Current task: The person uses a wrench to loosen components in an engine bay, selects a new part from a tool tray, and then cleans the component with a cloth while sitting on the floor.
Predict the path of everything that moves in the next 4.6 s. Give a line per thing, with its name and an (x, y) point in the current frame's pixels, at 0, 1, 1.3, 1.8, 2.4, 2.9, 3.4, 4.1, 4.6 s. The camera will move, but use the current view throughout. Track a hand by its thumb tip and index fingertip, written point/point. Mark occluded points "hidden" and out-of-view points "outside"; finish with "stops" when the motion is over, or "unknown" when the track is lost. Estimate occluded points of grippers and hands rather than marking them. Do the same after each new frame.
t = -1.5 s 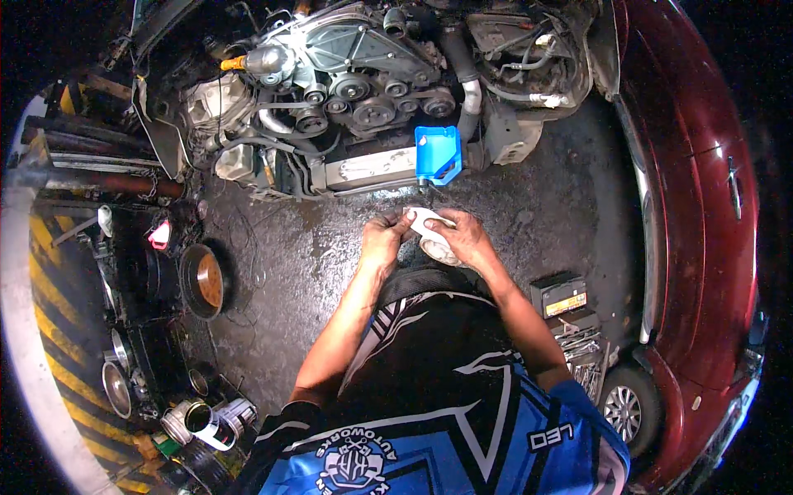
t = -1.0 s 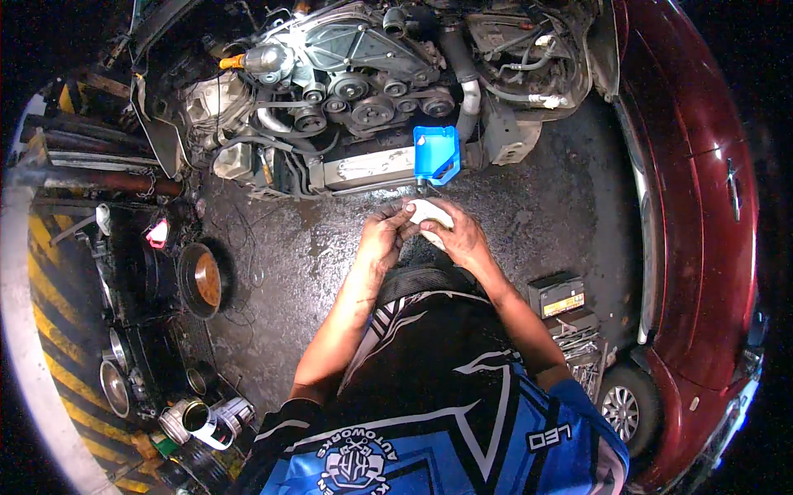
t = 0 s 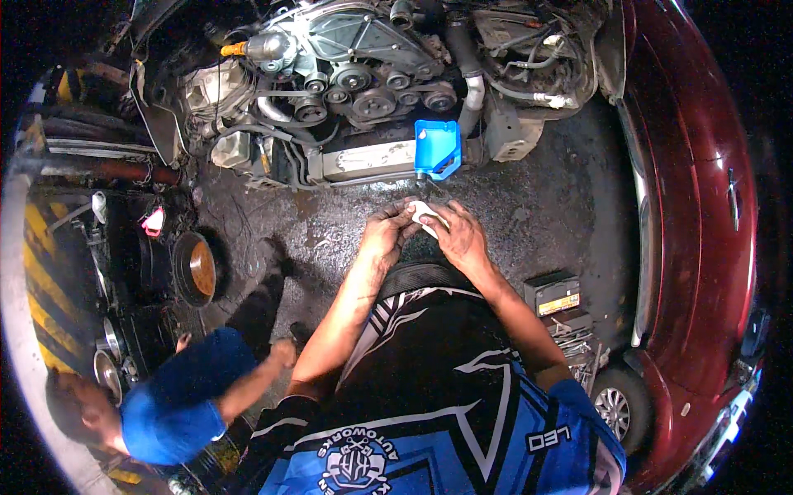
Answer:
roll of white masking tape: (425, 218) (420, 221) (422, 223) (427, 226) (427, 223) (426, 216) (424, 216) (427, 226) (435, 232)
left hand: (409, 208)/(413, 204) (406, 216)/(411, 212) (407, 213)/(407, 203) (415, 213)/(412, 209) (413, 206)/(411, 204) (427, 219)/(415, 220) (425, 208)/(414, 210) (422, 210)/(415, 211) (430, 227)/(425, 209)

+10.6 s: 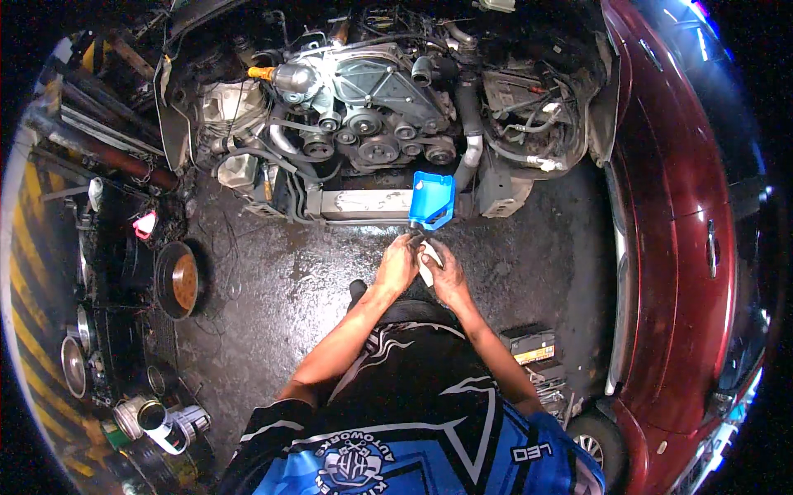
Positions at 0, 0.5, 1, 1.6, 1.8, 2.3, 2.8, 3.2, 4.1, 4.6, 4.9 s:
roll of white masking tape: (429, 264) (428, 265) (427, 268) (426, 271) (425, 272) (424, 276) (422, 285) (433, 292) (406, 310) (392, 315) (425, 321)
left hand: (419, 250)/(423, 238) (418, 255)/(424, 247) (419, 259)/(422, 250) (419, 262)/(424, 246) (417, 262)/(420, 250) (418, 265)/(428, 246) (421, 250)/(428, 250) (436, 287)/(436, 278) (398, 322)/(402, 302) (384, 328)/(390, 316) (401, 309)/(397, 302)
right hand: (421, 257)/(431, 240) (423, 255)/(429, 242) (423, 257)/(430, 247) (427, 257)/(430, 248) (425, 259)/(427, 250) (420, 263)/(422, 255) (422, 275)/(419, 266) (437, 293)/(438, 282) (415, 328)/(414, 318) (396, 331)/(396, 325) (432, 318)/(432, 320)

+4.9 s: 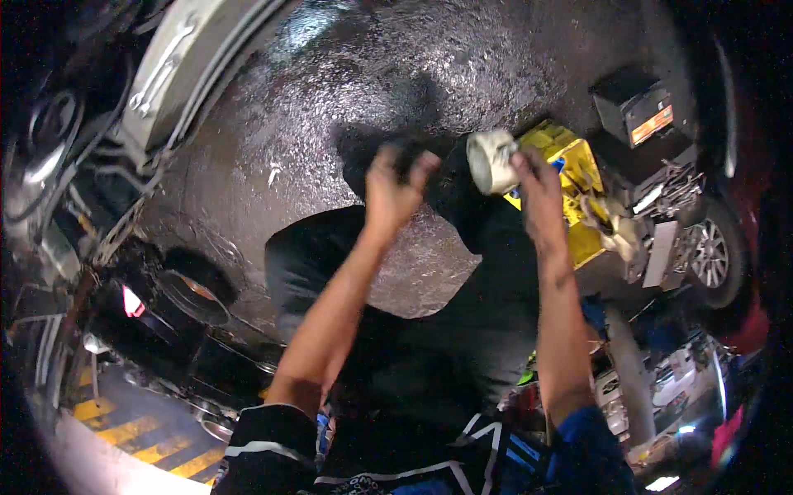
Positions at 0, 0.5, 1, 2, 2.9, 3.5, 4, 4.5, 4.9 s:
roll of white masking tape: (493, 162) (548, 98) (579, 152) (565, 129) (556, 134) (546, 133) (535, 131) (521, 125) (508, 124)
left hand: (426, 165)/(408, 149) (404, 120)/(391, 120) (494, 57)/(499, 65) (536, 144)/(551, 134) (535, 147)/(544, 137) (529, 145)/(540, 130) (521, 147)/(525, 141) (509, 150)/(521, 149) (503, 138)/(514, 132)
right hand: (510, 154)/(507, 148) (580, 102)/(569, 89) (604, 161)/(597, 140) (561, 144)/(572, 123) (565, 139)/(561, 124) (559, 133)/(555, 119) (554, 131)/(548, 120) (543, 131)/(542, 122) (536, 138)/(531, 118)

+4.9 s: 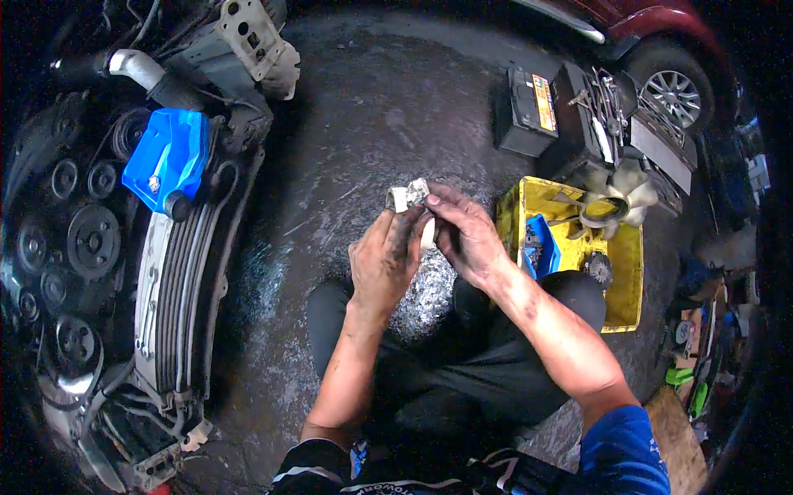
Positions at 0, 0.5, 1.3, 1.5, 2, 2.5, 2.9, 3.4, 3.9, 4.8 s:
roll of white masking tape: (411, 210) (410, 217) (409, 225) (406, 224) (405, 223) (403, 227) (413, 236) (412, 231) (410, 234) (401, 238)
left hand: (422, 226)/(418, 209) (385, 219)/(380, 200) (401, 220)/(398, 193) (401, 221)/(403, 200) (402, 226)/(401, 203) (391, 219)/(386, 204) (396, 228)/(397, 204) (384, 213)/(383, 208) (379, 214)/(387, 217) (381, 224)/(375, 210)
right hand: (440, 195)/(424, 188) (427, 198)/(416, 189) (419, 203)/(409, 195) (419, 204)/(407, 195) (427, 205)/(410, 193) (409, 220)/(402, 202) (409, 217)/(406, 210) (406, 220)/(409, 208) (404, 226)/(406, 215) (401, 227)/(401, 211)

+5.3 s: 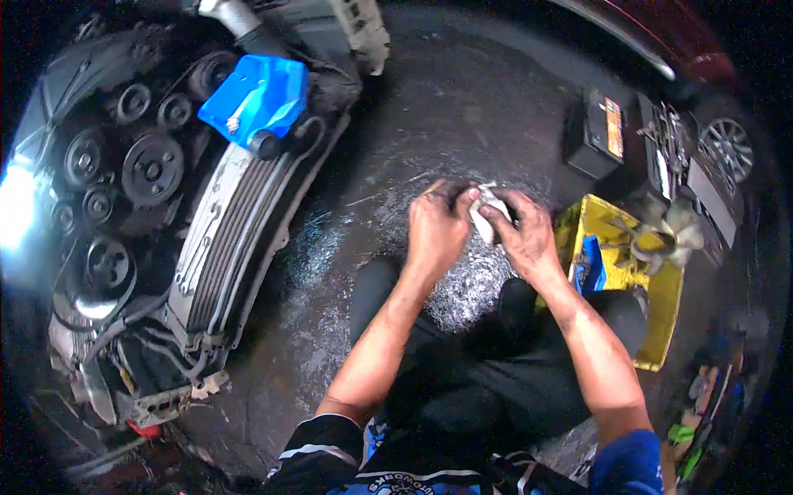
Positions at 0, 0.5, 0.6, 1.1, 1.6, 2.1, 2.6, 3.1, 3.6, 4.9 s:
roll of white masking tape: (489, 213) (489, 227) (479, 225) (477, 223) (478, 225) (480, 227) (492, 219) (481, 220) stops
left hand: (471, 190)/(468, 188) (474, 209)/(470, 196) (469, 218)/(463, 201) (461, 218)/(464, 197) (472, 214)/(467, 203) (468, 209)/(464, 206) (488, 209)/(481, 192) (467, 200)/(467, 196) (472, 212)/(466, 202) (464, 213)/(464, 206)
right hand: (487, 209)/(492, 196) (488, 210)/(491, 203) (477, 209)/(479, 199) (478, 220)/(487, 186) (482, 228)/(486, 187) (480, 218)/(484, 202) (498, 211)/(500, 196) (484, 214)/(486, 200) (488, 225)/(493, 198) (483, 217)/(490, 217)

